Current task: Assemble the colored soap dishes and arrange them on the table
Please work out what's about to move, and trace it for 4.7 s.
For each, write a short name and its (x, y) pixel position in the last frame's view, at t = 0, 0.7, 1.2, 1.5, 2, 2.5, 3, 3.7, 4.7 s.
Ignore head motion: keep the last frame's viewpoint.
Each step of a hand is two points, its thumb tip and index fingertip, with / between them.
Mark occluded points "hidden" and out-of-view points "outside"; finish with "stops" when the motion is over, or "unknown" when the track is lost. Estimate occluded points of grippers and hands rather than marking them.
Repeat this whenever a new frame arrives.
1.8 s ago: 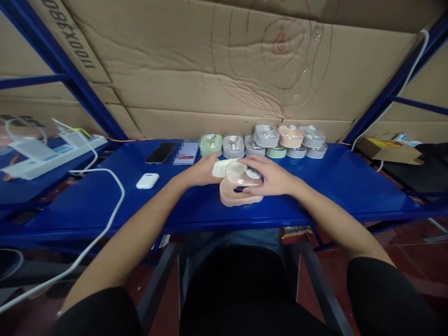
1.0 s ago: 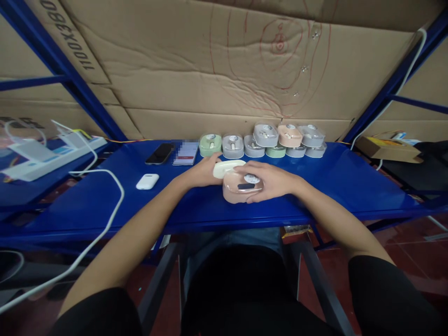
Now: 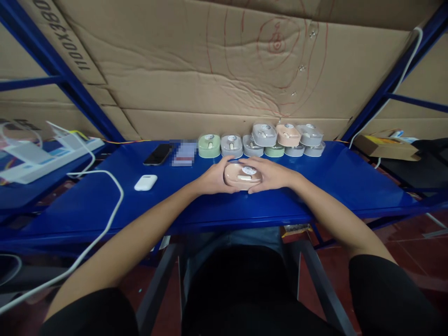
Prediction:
peach soap dish body: (242, 177) (247, 146) (306, 120) (303, 122) (307, 123) stops
clear lid of peach dish: (243, 173) (249, 141) (308, 116) (304, 117) (308, 117) stops
gray soap dish body: (231, 147) (231, 147) (231, 147) (231, 147) (231, 147) (230, 162) (233, 177) (236, 179) (233, 161)
clear lid of gray dish: (231, 142) (231, 142) (231, 142) (231, 142) (231, 142) (234, 157) (235, 170) (263, 163) (268, 168)
left hand: (239, 191)/(236, 157) (229, 163)/(221, 143) (232, 169)/(229, 154) (232, 170)/(230, 154) (231, 171)/(230, 162) (223, 160)/(222, 156) (234, 192)/(233, 154) (231, 193)/(234, 160) (231, 175)/(225, 149)
right hand: (246, 195)/(235, 161) (248, 163)/(253, 133) (299, 126)/(316, 114) (296, 124)/(316, 114) (231, 162)/(229, 145) (227, 169)/(233, 159) (239, 193)/(226, 164) (262, 177)/(261, 158) (253, 158)/(253, 151)

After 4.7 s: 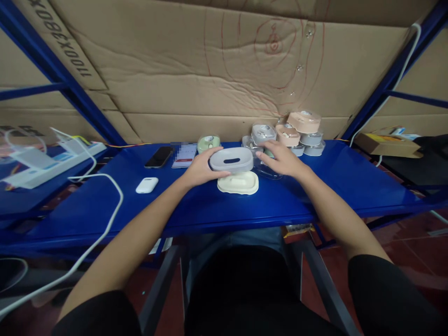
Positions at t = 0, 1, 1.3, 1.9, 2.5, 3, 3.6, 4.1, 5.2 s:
gray soap dish body: (232, 161) (239, 179) (240, 182) (240, 180) (236, 161) (273, 119) (272, 120) (275, 121) (279, 123)
clear lid of gray dish: (268, 168) (265, 165) (261, 158) (243, 174) (236, 152) (273, 113) (273, 115) (275, 115) (279, 116)
green soap dish body: (208, 145) (208, 145) (208, 145) (208, 145) (208, 145) (208, 145) (211, 143) (216, 150) (237, 177)
clear lid of green dish: (208, 141) (208, 141) (208, 141) (208, 141) (208, 141) (208, 141) (211, 139) (215, 144) (245, 163)
left hand: (232, 175)/(225, 150) (234, 193)/(237, 165) (234, 197)/(237, 169) (240, 197)/(237, 162) (230, 171)/(227, 148) (224, 163)/(218, 147) (228, 154)/(220, 143) (226, 159)/(224, 150) (231, 191)/(232, 162)
right hand: (253, 158)/(253, 151) (260, 176)/(261, 160) (257, 172)/(255, 151) (240, 192)/(231, 167) (239, 174)/(237, 147) (268, 119)/(280, 108) (267, 122)/(281, 115) (268, 121)/(284, 113) (243, 180)/(241, 156)

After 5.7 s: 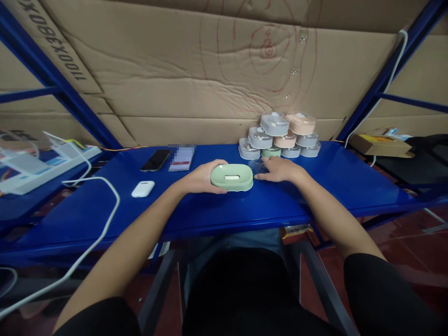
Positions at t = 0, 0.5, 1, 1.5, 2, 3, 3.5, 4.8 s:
green soap dish body: (232, 177) (233, 178) (222, 159) (228, 166) (237, 182) (239, 182) (236, 165) (293, 111)
clear lid of green dish: (260, 168) (264, 170) (268, 172) (262, 168) (259, 160) (241, 177) (236, 157) (294, 104)
left hand: (228, 193)/(230, 167) (231, 194)/(232, 167) (223, 171)/(213, 152) (228, 179)/(222, 156) (232, 199)/(235, 170) (239, 197)/(237, 169) (230, 178)/(227, 154) (226, 166)/(223, 158)
right hand: (252, 179)/(259, 165) (241, 185)/(234, 178) (253, 166)/(258, 158) (258, 179)/(262, 165) (255, 174)/(255, 153) (238, 195)/(232, 168) (240, 175)/(237, 150) (314, 102)/(319, 96)

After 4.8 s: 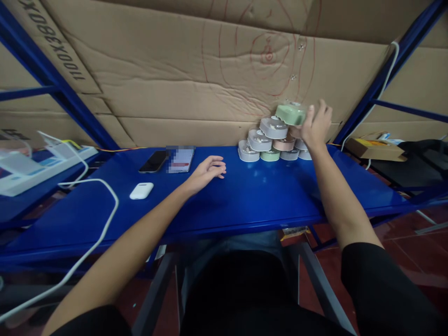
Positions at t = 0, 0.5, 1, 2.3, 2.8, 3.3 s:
peach soap dish body: (295, 132) (295, 132) (294, 131) (271, 130) (264, 128) (264, 128)
clear lid of peach dish: (301, 123) (301, 123) (296, 126) (274, 125) (266, 123) (266, 123)
gray soap dish body: (274, 129) (274, 129) (266, 129) (241, 129) (235, 129) (235, 129)
clear lid of gray dish: (274, 123) (274, 123) (266, 123) (241, 123) (235, 123) (235, 123)
green soap dish body: (290, 115) (290, 115) (285, 115) (258, 115) (255, 115) (251, 112)
clear lid of green dish: (291, 108) (291, 108) (285, 108) (258, 108) (255, 107) (251, 106)
gray lidded soap dish: (249, 152) (249, 152) (240, 153) (216, 152) (211, 153) (211, 153)
green lidded soap dish: (270, 156) (270, 156) (262, 156) (240, 157) (236, 157) (236, 157)
gray lidded soap dish: (289, 155) (289, 155) (282, 155) (260, 157) (256, 157) (256, 157)
gray lidded soap dish: (305, 155) (308, 153) (302, 154) (282, 156) (276, 156) (276, 156)
gray lidded soap dish: (260, 141) (260, 141) (251, 142) (227, 142) (222, 142) (222, 142)
peach lidded soap dish: (283, 144) (283, 144) (276, 145) (253, 145) (248, 146) (248, 146)
gray lidded soap dish: (300, 145) (300, 145) (298, 144) (276, 145) (272, 145) (272, 145)
left hand: (226, 168)/(223, 160) (227, 171)/(225, 163) (227, 172)/(225, 165) (228, 175)/(225, 163) (229, 175)/(225, 164) (233, 178)/(227, 181)
right hand: (312, 107)/(317, 101) (326, 123)/(307, 135) (317, 124)/(300, 135) (291, 127)/(279, 137) (291, 121)/(288, 128) (242, 108)/(257, 98)

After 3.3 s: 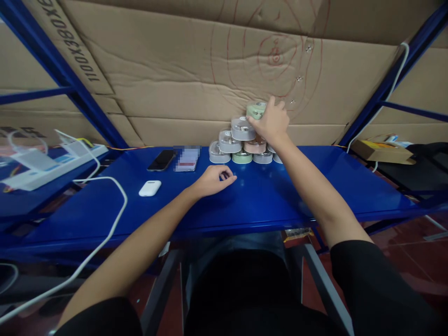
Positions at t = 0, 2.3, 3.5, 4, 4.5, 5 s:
green soap dish body: (256, 113) (265, 141) (238, 178) (240, 178) (232, 167) (226, 170)
clear lid of green dish: (257, 107) (267, 135) (264, 164) (265, 168) (266, 171) (267, 172)
left hand: (238, 178)/(231, 180) (244, 174)/(242, 157) (235, 194)/(236, 168) (239, 193)/(237, 179) (230, 178)/(225, 171) (226, 184)/(220, 169)
right hand: (248, 109)/(263, 99) (275, 144)/(273, 132) (263, 176)/(260, 162) unknown

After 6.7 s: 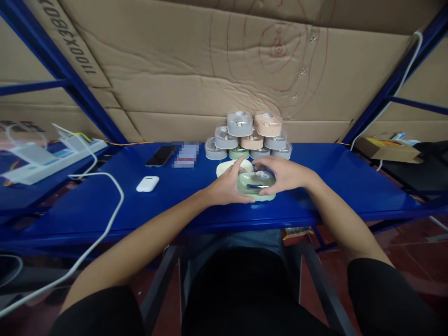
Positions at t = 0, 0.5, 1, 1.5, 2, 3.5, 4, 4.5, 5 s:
green soap dish body: (255, 189) (253, 187) (252, 187) (255, 187) (256, 190) (245, 179) (284, 176) (292, 160) (297, 148)
clear lid of green dish: (257, 177) (254, 181) (253, 181) (256, 182) (256, 183) (246, 173) (285, 170) (292, 154) (298, 143)
cream tray of green dish: (230, 168) (230, 168) (230, 168) (230, 168) (230, 168) (247, 181) hidden hidden hidden
left hand: (254, 204)/(249, 156) (253, 204)/(249, 159) (253, 203)/(251, 163) (253, 204)/(252, 167) (255, 206)/(257, 176) (241, 195)/(245, 161) (241, 186)/(241, 163) (241, 186)/(241, 165) (241, 187)/(241, 168)
right hand: (259, 195)/(248, 168) (254, 201)/(240, 174) (253, 201)/(237, 172) (263, 206)/(247, 179) (265, 207)/(254, 185) (253, 193)/(243, 166) (291, 180)/(285, 170) unknown

